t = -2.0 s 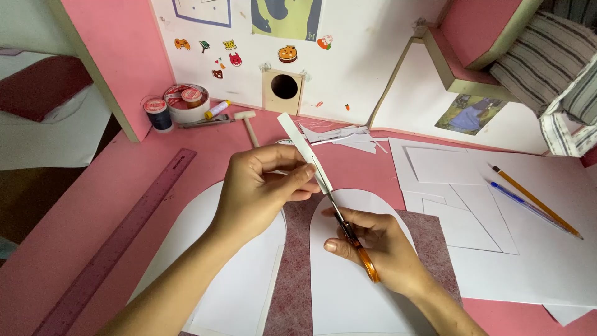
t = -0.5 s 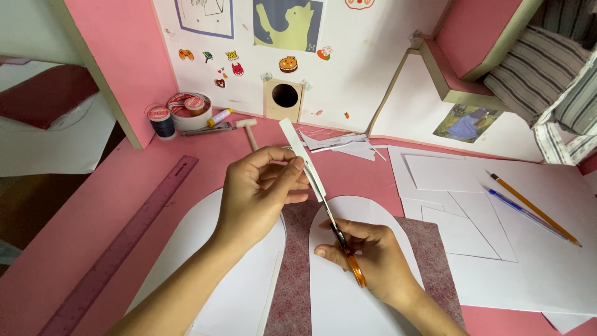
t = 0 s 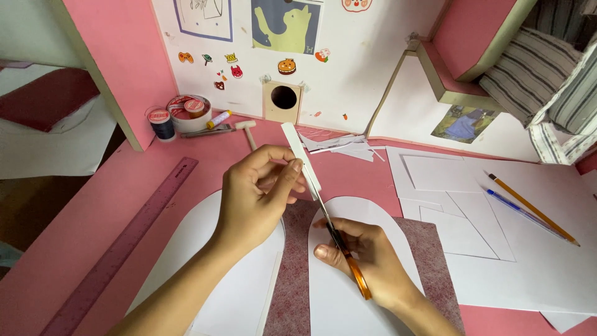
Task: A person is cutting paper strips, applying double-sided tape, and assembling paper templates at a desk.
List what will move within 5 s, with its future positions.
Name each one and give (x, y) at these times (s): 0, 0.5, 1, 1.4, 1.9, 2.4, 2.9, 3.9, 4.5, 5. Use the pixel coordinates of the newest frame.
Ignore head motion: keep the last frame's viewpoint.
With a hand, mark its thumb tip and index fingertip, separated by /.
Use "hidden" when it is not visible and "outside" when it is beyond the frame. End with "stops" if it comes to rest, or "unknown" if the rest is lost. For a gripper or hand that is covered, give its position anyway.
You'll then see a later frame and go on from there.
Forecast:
orange-handled scissors: (336, 235) (339, 231) (345, 237) (343, 236) (341, 230) (341, 231) (348, 222) (354, 207) (442, 188) (446, 203)
white double-sided tape strip: (301, 161) (294, 154) (327, 188) (327, 190) (326, 190) (326, 191) (323, 191) (333, 190) (342, 198) (345, 213)
white double-sided tape strip: hidden hidden hidden hidden hidden hidden hidden (278, 144) (277, 119) (309, 130)
white arch-shaped paper template: (359, 285) (359, 285) (359, 285) (359, 285) (359, 285) (359, 285) (359, 285) (359, 285) (359, 285) (327, 261)
left hand: (299, 167)/(298, 167) (292, 160)/(293, 162) (328, 195)/(327, 202) (328, 196)/(326, 203) (326, 193)/(322, 201) (326, 191)/(321, 202) (323, 187)/(317, 198) (306, 180)/(283, 160) (303, 181)/(281, 128) (333, 211)/(310, 136)
right hand: (315, 250)/(313, 231) (324, 255)/(320, 238) (321, 246)/(325, 240) (321, 244)/(327, 242) (316, 244)/(341, 250) (317, 244)/(348, 253) (321, 240)/(342, 232) (363, 231)/(364, 197) (432, 215)/(448, 206) (359, 264)/(371, 217)

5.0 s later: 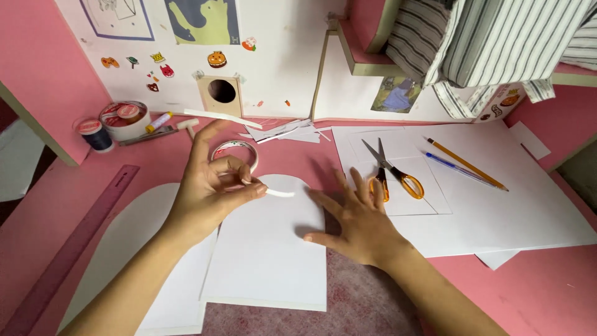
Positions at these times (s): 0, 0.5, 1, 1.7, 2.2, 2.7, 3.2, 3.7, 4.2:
white double-sided tape strip: (272, 191) (315, 239) (318, 244) (316, 256) (319, 261) (316, 261) (314, 264) stops
white double-sided tape strip: (222, 117) (322, 154) (307, 154) (304, 163) (307, 162) (303, 162) (305, 166) stops
left hand: (260, 191)/(226, 123) (316, 254)/(327, 160) (316, 251)/(312, 159) (313, 249)/(310, 168) (318, 264)/(315, 170) (314, 262)/(312, 168) (313, 259)/(313, 172) stops
right hand: (299, 239)/(313, 193) (311, 272)/(312, 266) (316, 281)/(323, 276) (314, 292)/(320, 257) (312, 296)/(316, 301) (314, 292)/(321, 293) (316, 297)/(344, 275) (316, 299)/(344, 278) (315, 303)/(337, 270)

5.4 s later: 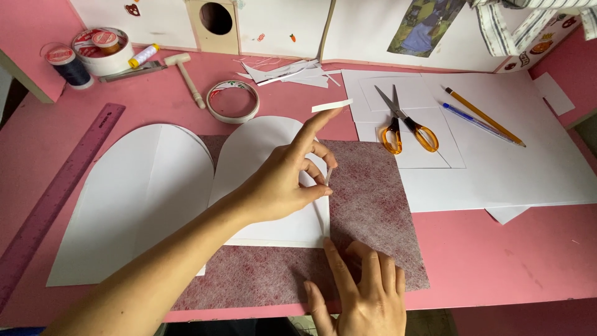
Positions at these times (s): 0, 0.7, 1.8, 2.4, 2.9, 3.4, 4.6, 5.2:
white double-sided tape strip: (327, 205) (328, 207) (354, 187) stops
white double-sided tape strip: (332, 105) (336, 108) (367, 153) (333, 102) (333, 106) (325, 106) (252, 177) (252, 181)
white arch-shaped paper template: (270, 183) (270, 183) (270, 183) (270, 183) (270, 183) (270, 183) (296, 180) (304, 171)
left hand: (328, 194)/(337, 110) (329, 191)/(341, 110) (324, 190)/(370, 142) (335, 179)/(332, 98) (324, 171)/(330, 104) (317, 169)/(324, 102) (255, 193)/(248, 187) (253, 208)/(243, 196)
right hand: (309, 281)/(327, 239) (312, 280)/(328, 240) (314, 279)/(328, 242) (313, 282)/(328, 243) (303, 277)/(354, 214) (309, 314)/(324, 241) (256, 261)/(258, 210) (260, 243)/(262, 198)

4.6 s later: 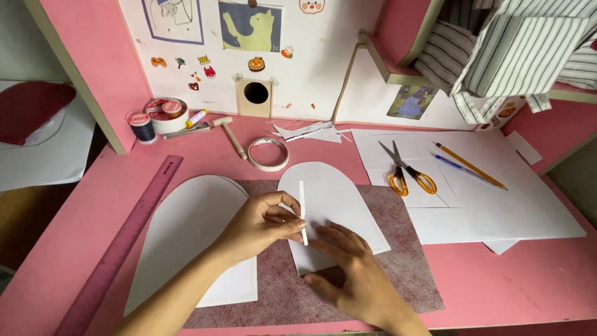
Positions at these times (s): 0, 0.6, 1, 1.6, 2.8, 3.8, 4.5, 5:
white double-sided tape strip: (303, 213) (302, 216) (301, 215) (298, 220) (300, 219) (303, 218) (304, 227) (298, 223)
left hand: (306, 225)/(299, 221) (303, 237)/(296, 227) (302, 244)/(293, 230) (300, 246)/(291, 231) (299, 245)/(293, 232) (302, 243)/(297, 232) (303, 227)/(299, 228) (296, 227)/(294, 228)
right hand: (306, 281)/(305, 240) (307, 267)/(307, 230) (313, 271)/(312, 258) (309, 276)/(309, 260) (315, 278)/(300, 251) (317, 279)/(296, 253) (326, 281)/(298, 257) (323, 279)/(300, 258)

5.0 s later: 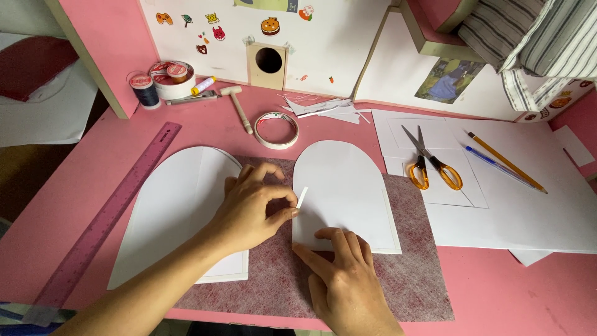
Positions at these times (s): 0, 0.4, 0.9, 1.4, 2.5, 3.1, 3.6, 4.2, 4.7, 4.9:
left hand: (296, 213)/(293, 213) (294, 212)/(293, 210) (294, 182)/(290, 176) (295, 182)/(293, 183) (294, 185)/(293, 190) (300, 224)/(290, 181) (301, 198)/(288, 164) (293, 177)/(283, 170) (278, 146)/(283, 149) (287, 158)/(293, 152)
right hand: (320, 273)/(295, 247) (322, 275)/(295, 247) (319, 279)/(296, 251) (318, 279)/(295, 250) (320, 277)/(296, 251) (319, 278)/(295, 250) (321, 280)/(295, 251) (319, 282)/(306, 237) (328, 204)/(311, 190) (335, 165)/(322, 157)

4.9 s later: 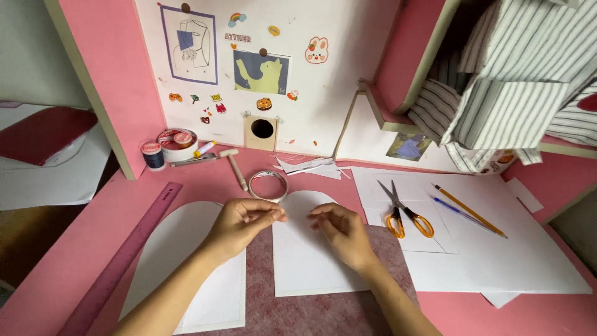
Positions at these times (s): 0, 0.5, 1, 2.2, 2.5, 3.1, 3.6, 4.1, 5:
left hand: (279, 216)/(284, 210) (276, 220)/(280, 214) (273, 216)/(277, 211) (285, 231)/(292, 232) (285, 235)/(295, 236) (272, 206)/(284, 203) (281, 228)/(297, 209) (273, 219)/(294, 209) (264, 214)/(273, 198)
right hand: (319, 220)/(309, 214) (313, 228)/(303, 226) (314, 230)/(303, 228) (358, 209)/(351, 205) (338, 217)/(330, 212) (308, 234)/(311, 224) (303, 239)/(310, 231) (332, 230)/(346, 227) (328, 255)/(332, 204)

